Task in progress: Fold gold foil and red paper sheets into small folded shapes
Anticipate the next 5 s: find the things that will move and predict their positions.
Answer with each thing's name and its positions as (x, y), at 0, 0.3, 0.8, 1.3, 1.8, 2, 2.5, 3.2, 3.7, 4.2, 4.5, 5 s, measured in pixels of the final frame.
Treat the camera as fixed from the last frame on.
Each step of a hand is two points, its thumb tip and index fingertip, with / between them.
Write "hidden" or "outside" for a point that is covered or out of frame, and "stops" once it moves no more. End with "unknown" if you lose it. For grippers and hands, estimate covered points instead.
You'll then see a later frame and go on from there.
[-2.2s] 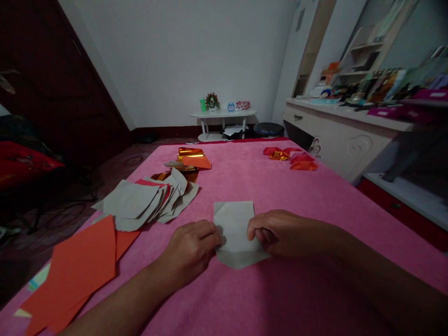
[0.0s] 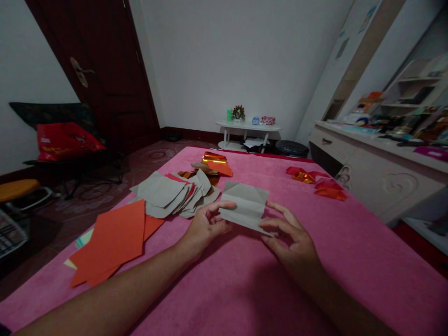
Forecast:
gold foil sheet with gray backing: (244, 207) (244, 211) (248, 221) (247, 223) (246, 224) (246, 224) (245, 225) (247, 237) (261, 240) (246, 239) (246, 241) (249, 238)
left hand: (236, 225)/(235, 207) (236, 217)/(237, 216) (238, 221)/(240, 218) (236, 221)/(239, 216) (240, 227)/(242, 219) (239, 227)/(241, 217) (238, 226)/(239, 215) (243, 230)/(237, 205) (256, 248)/(254, 234) (241, 225)/(235, 232) (242, 226)/(236, 234) (244, 227)/(247, 229)
right hand: (264, 233)/(259, 228) (262, 232)/(257, 226) (257, 234)/(252, 232) (252, 240)/(247, 228) (255, 236)/(250, 226) (254, 236)/(248, 225) (259, 240)/(244, 232) (260, 230)/(263, 220) (260, 228)/(259, 221) (262, 233)/(265, 239) (261, 233)/(258, 221) (264, 225)/(267, 239)

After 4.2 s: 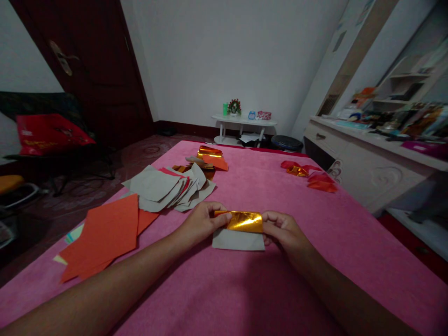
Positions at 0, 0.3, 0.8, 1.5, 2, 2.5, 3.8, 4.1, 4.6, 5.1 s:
gold foil sheet with gray backing: (240, 230) (240, 232) (243, 229) (242, 230) (242, 229) (244, 229) (238, 242) (238, 242) (240, 231) (238, 223)
left hand: (235, 217)/(230, 224) (236, 217)/(230, 225) (238, 218)/(241, 221) (237, 224)/(229, 188) (237, 229)/(225, 187) (235, 230)/(232, 193) unknown
right hand: (256, 224)/(258, 229) (255, 224)/(252, 213) (257, 216)/(260, 229) (257, 214)/(259, 229) (259, 212)/(258, 224) (261, 213)/(258, 223) (258, 248)/(253, 242) (263, 244)/(256, 246) (266, 241)/(251, 240) (254, 226)/(256, 234)

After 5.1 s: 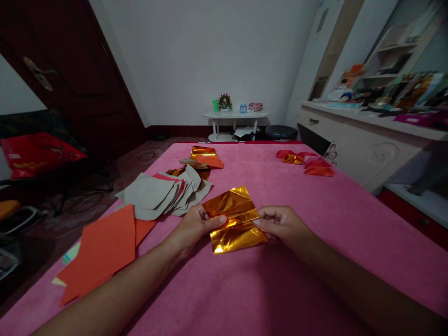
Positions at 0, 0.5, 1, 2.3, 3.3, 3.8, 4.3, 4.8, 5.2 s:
gold foil sheet with gray backing: (235, 220) (238, 221) (239, 217) (239, 214) (232, 255) (244, 211) (241, 209) (243, 215) (244, 213)
left hand: (230, 219)/(234, 208) (232, 219)/(235, 209) (232, 222)/(235, 205) (223, 215)/(227, 211) (235, 237)/(231, 239) (243, 230)/(244, 220) unknown
right hand: (251, 222)/(255, 229) (255, 213)/(270, 232) (257, 210)/(268, 229) (266, 214)/(258, 217) (240, 244)/(235, 223) (251, 214)/(250, 204) (256, 210)/(260, 208) (259, 205)/(253, 206) (254, 211)/(257, 213)

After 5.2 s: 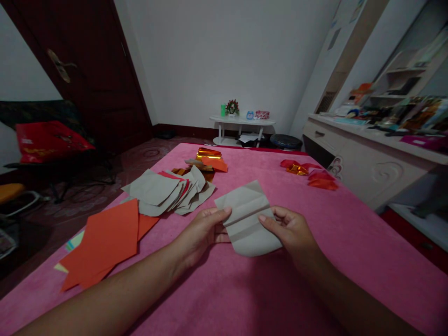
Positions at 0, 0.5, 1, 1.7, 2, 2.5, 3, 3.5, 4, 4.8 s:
gold foil sheet with gray backing: (248, 218) (247, 232) (242, 228) (244, 219) (245, 221) (242, 234) (243, 235) (243, 225) stops
left hand: (232, 209)/(241, 210) (243, 228)/(242, 224) (234, 220)/(230, 216) (228, 226)/(230, 234) (228, 223)/(229, 230) (230, 229)/(229, 199) (220, 236)/(238, 238) (232, 227)/(228, 239) (226, 229)/(228, 223) (236, 239)/(237, 235)
right hand: (258, 217)/(260, 219) (260, 218)/(255, 217) (258, 220)/(261, 215) (276, 224)/(265, 227) (272, 223)/(264, 224) (254, 225)/(259, 215) (272, 249)/(254, 240) (259, 230)/(264, 241) (259, 231)/(260, 229) (269, 243)/(261, 240)

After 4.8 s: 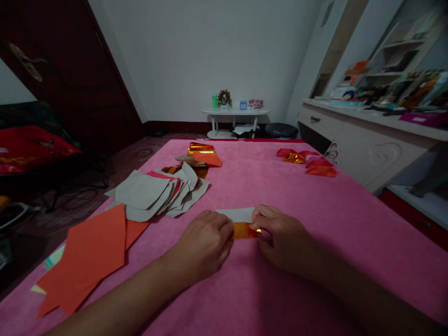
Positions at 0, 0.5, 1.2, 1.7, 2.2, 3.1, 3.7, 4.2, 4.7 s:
gold foil sheet with gray backing: (241, 222) (241, 220) (242, 219) (244, 224) (243, 229) (245, 233) (243, 225) (247, 217) (235, 208)
left hand: (233, 239)/(234, 233) (238, 220)/(235, 220) (230, 218)/(230, 214) (234, 224)/(231, 202) (231, 214)/(231, 222) (237, 232)/(234, 212) (235, 224)/(234, 215) (232, 216)/(230, 201) (227, 215)/(218, 189)
right hand: (268, 239)/(259, 238) (256, 210)/(254, 216) (261, 211)/(262, 219) (256, 215)/(253, 209) (256, 213)/(254, 218) (260, 209)/(260, 199) (257, 216)/(259, 212) (265, 213)/(268, 217) (262, 215)/(266, 193)

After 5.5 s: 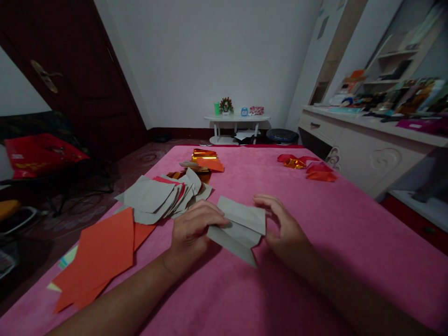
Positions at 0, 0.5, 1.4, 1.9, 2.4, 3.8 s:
gold foil sheet with gray backing: (239, 229) (245, 225) (242, 220) (240, 218) (240, 226) (242, 221)
left hand: (227, 228)/(232, 226) (228, 230)/(236, 229) (230, 214)/(227, 215) (228, 217)/(222, 201) (234, 228)/(224, 192) (220, 222)/(232, 219)
right hand: (261, 225)/(254, 203) (257, 219)/(254, 220) (257, 210)/(261, 197) (255, 220)/(254, 213) (256, 214)/(255, 211) (265, 224)/(251, 223)

